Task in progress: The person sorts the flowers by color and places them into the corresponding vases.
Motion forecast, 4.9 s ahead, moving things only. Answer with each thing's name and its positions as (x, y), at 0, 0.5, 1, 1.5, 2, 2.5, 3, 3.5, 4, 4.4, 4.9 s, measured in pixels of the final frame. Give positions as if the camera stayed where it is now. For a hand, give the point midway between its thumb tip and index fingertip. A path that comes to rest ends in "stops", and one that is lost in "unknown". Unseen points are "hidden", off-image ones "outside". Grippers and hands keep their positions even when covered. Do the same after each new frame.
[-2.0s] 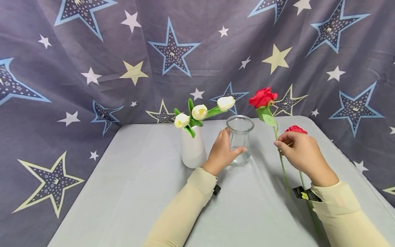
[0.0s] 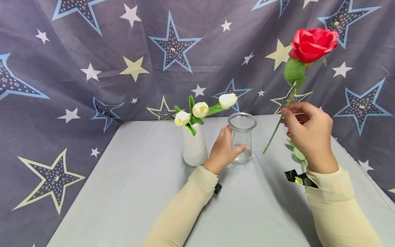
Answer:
red rose with shorter stem: (296, 79) (319, 74) (339, 73) (343, 80) (337, 83) (322, 88) (309, 93) (297, 97) (290, 99) (284, 100) (279, 104)
right hand: (278, 110) (289, 103) (299, 99) (301, 99) (293, 100) (279, 105) (269, 109) (261, 113) (256, 115) (252, 117) (249, 119)

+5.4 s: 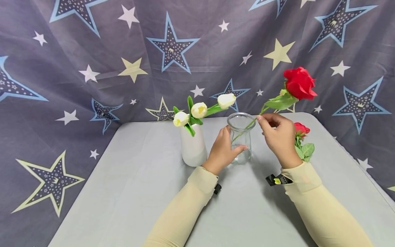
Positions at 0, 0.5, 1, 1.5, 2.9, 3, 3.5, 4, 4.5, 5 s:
red rose with shorter stem: (281, 102) (278, 104) (276, 105) (272, 105) stops
right hand: (252, 117) (250, 119) (250, 119) (250, 119) (252, 120) (253, 120) (256, 126) (262, 136) (276, 146) (286, 154)

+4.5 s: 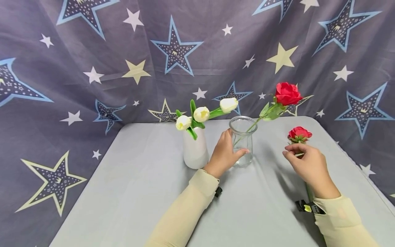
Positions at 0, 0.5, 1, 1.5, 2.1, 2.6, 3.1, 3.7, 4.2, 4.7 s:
red rose with longer leafy stem: (299, 142) (299, 142) (299, 142) (299, 142) (299, 142) (299, 142) (299, 142) (299, 142) (307, 160) (308, 159)
right hand: (278, 149) (288, 158) (290, 162) (292, 164) (295, 166) (296, 167) (297, 167) (300, 171) stops

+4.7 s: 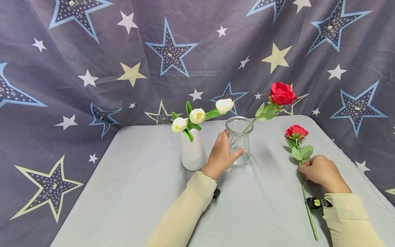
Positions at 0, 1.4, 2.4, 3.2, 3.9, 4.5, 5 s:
red rose with longer leafy stem: (300, 158) (298, 158) (299, 154) (301, 145) (306, 136) (314, 127) (318, 120)
right hand: (296, 172) (294, 171) (293, 171) (292, 161) (296, 154) (301, 147) (302, 140)

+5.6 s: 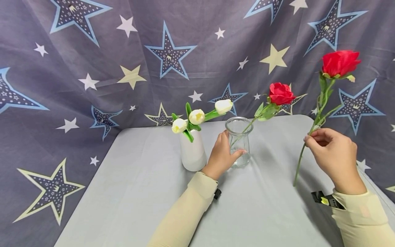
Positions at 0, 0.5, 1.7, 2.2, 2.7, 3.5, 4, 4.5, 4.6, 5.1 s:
red rose with longer leafy stem: (320, 113) (319, 116) (319, 104) (316, 91) (318, 83) (336, 87) (342, 95) (347, 96) (347, 96) (339, 103)
right hand: (301, 136) (300, 140) (294, 131) (287, 121) (283, 115) (282, 112) (283, 112) (286, 111) (287, 111) (283, 111)

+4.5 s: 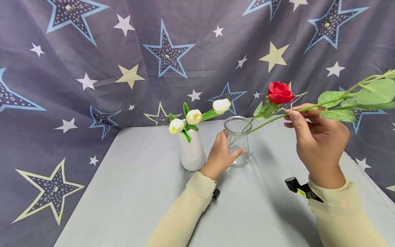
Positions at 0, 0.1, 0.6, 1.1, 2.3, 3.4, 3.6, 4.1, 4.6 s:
red rose with longer leafy stem: (346, 96) (346, 96) (337, 103) (313, 105) (280, 112) (269, 119) stops
right hand: (284, 111) (285, 111) (281, 111) (262, 118) (244, 127) (240, 131) (243, 132) (242, 130) (240, 131)

